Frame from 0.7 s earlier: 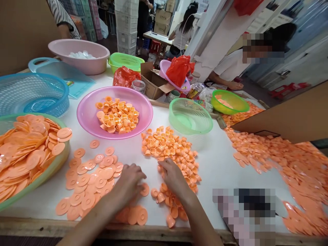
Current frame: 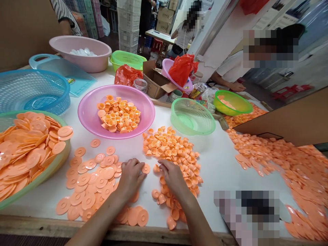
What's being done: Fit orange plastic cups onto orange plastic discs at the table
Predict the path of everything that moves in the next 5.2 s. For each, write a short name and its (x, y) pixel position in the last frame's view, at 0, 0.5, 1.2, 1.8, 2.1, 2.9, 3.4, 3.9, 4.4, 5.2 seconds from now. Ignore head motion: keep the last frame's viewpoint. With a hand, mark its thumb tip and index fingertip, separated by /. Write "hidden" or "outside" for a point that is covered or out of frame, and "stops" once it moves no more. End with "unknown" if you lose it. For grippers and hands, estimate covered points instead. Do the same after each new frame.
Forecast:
orange plastic cup: (157, 169) (151, 167) (147, 166) hidden hidden hidden hidden hidden hidden hidden
orange plastic cup: hidden hidden hidden hidden (160, 181) (147, 168) (146, 166) hidden hidden hidden
orange plastic disc: hidden hidden hidden hidden (131, 177) (142, 170) (144, 165) hidden hidden hidden
orange plastic disc: hidden hidden hidden hidden hidden (143, 181) (143, 181) (143, 181) (143, 175) (141, 174)
orange plastic cup: hidden hidden hidden hidden hidden hidden hidden hidden (161, 161) (143, 174)
left hand: (144, 172)/(146, 167) (145, 172)/(146, 167) (143, 167)/(145, 169) (129, 129)/(128, 128) (129, 178)/(132, 176) (143, 169)/(145, 170) (144, 167)/(145, 170) (129, 140)/(127, 135) (140, 177)/(143, 171) (140, 177)/(144, 173)
right hand: (164, 167)/(156, 162) (153, 163)/(152, 167) (150, 167)/(149, 170) (168, 168)/(164, 169) (164, 178)/(158, 179) (150, 167)/(149, 170) (149, 166)/(147, 170) (170, 159)/(168, 161) (166, 164)/(159, 156) (146, 172)/(146, 176)

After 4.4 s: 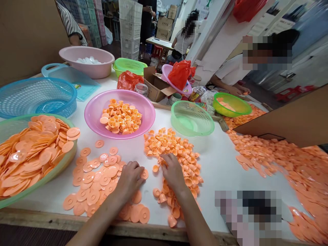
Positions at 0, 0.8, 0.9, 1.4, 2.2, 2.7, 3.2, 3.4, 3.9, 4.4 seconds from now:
orange plastic cup: (162, 161) (145, 173) (144, 173) (145, 171) hidden hidden hidden hidden hidden hidden
orange plastic cup: hidden hidden hidden hidden (166, 165) (153, 174) (153, 175) (154, 173) (150, 166) hidden
orange plastic disc: hidden hidden hidden hidden hidden hidden (151, 176) (152, 174) (149, 167) hidden
left hand: (142, 176)/(145, 171) (142, 176)/(146, 172) (142, 176)/(146, 170) (142, 173)/(143, 173) (128, 158)/(128, 154) (145, 175)/(147, 173) (152, 178)/(153, 175) (151, 175)/(153, 176) (146, 161)/(147, 165) (122, 170)/(125, 171)
right hand: (166, 164)/(160, 157) (148, 171)/(148, 175) (148, 172)/(148, 175) (148, 172)/(147, 177) (169, 165)/(167, 162) (156, 172)/(156, 174) (158, 174)/(156, 177) (158, 174)/(156, 177) (162, 167)/(159, 167) (163, 164)/(161, 167)

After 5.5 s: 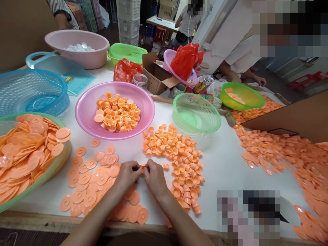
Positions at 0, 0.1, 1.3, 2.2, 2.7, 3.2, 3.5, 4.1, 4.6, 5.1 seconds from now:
orange plastic cup: hidden hidden hidden (149, 172) (145, 163) (145, 164) (144, 167) hidden hidden hidden
orange plastic disc: hidden hidden hidden (145, 172) (143, 163) (143, 164) (142, 168) hidden hidden hidden
orange plastic disc: hidden hidden hidden (145, 179) (145, 179) (145, 179) (145, 179) (144, 177) (140, 174) (142, 170)
orange plastic cup: hidden hidden hidden hidden hidden hidden hidden (159, 187) (150, 173) (144, 170)
left hand: (143, 168)/(143, 172) (142, 168)/(141, 172) (122, 165)/(122, 146) (143, 171)/(146, 172) (142, 163)/(142, 166) (142, 163)/(142, 166) (140, 165)/(141, 168) (143, 177)/(145, 173) (138, 177)/(139, 166) (140, 171)/(142, 171)
right hand: (148, 167)/(146, 170) (147, 167)/(145, 170) (166, 167)/(161, 166) (153, 170)/(151, 172) (148, 163)/(147, 166) (148, 163)/(145, 165) (150, 163)/(147, 167) (165, 184)/(159, 186) (153, 171)/(151, 174) (146, 170)/(145, 173)

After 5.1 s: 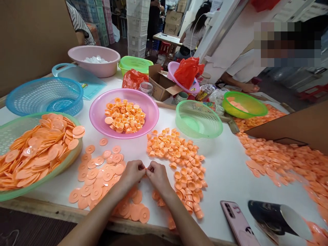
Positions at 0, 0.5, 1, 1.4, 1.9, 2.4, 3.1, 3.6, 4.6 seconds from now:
orange plastic cup: hidden hidden hidden (157, 162) (157, 164) (155, 169) (133, 135) hidden hidden
orange plastic disc: hidden hidden (128, 182) (141, 173) (154, 165) (153, 169) (131, 136) hidden hidden
orange plastic cup: hidden hidden hidden hidden hidden hidden hidden (166, 176) (149, 176)
orange plastic disc: hidden hidden hidden hidden hidden hidden hidden (144, 191) (146, 177)
left hand: (143, 170)/(145, 171) (141, 168)/(142, 171) (125, 180)/(131, 175) (144, 168)/(147, 166) (156, 166)/(155, 166) (152, 166)/(153, 168) (130, 135)/(127, 133) (142, 191)/(145, 196) (145, 179)/(147, 176)
right hand: (149, 171)/(148, 173) (150, 171)/(148, 173) (161, 194)/(156, 195) (162, 178)/(158, 171) (159, 164)/(155, 166) (156, 171)/(151, 173) (173, 170)/(171, 168) (168, 174)/(165, 174) (153, 174)/(152, 176)

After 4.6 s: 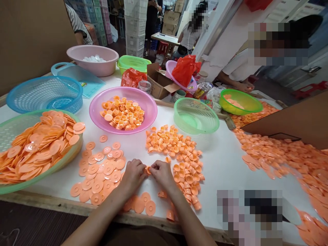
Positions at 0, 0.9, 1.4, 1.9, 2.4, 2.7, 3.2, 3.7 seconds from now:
orange plastic cup: (149, 170) (142, 143) hidden hidden hidden hidden hidden hidden
orange plastic disc: (146, 171) (141, 144) hidden hidden hidden hidden hidden hidden
orange plastic cup: hidden hidden (157, 166) (148, 168) (148, 165) (140, 145) (88, 72) hidden
orange plastic disc: hidden hidden (143, 172) (146, 169) (147, 165) (139, 146) (87, 72) hidden
orange plastic disc: hidden hidden hidden hidden hidden hidden (143, 190) (145, 175)
left hand: (145, 173)/(146, 170) (135, 142)/(135, 143) (140, 174)/(142, 172) (143, 172)/(147, 171) (146, 167)/(147, 172) (135, 142)/(135, 146) (142, 189)/(146, 188) (146, 180)/(148, 171)
right hand: (153, 168)/(151, 170) (161, 158)/(159, 160) (160, 163)/(159, 166) (151, 167)/(150, 170) (150, 167)/(148, 170) (159, 167)/(157, 166) (164, 175)/(157, 171) (158, 170)/(154, 170)

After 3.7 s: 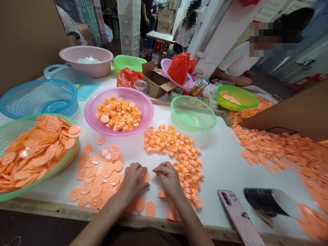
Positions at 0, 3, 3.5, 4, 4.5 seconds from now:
orange plastic cup: hidden (69, 87) (84, 89) (102, 90) hidden
orange plastic disc: hidden (69, 88) (84, 89) (101, 90) hidden
light blue plastic tray: (78, 82) (78, 82) (84, 96) (76, 93) (76, 93)
blue perforated basket: (39, 99) (39, 99) (8, 106) (9, 109) (9, 109)
left hand: (147, 182)/(149, 173) (83, 97)/(84, 93) (82, 100)/(83, 99) (97, 90)/(104, 87) (120, 189)/(122, 166)

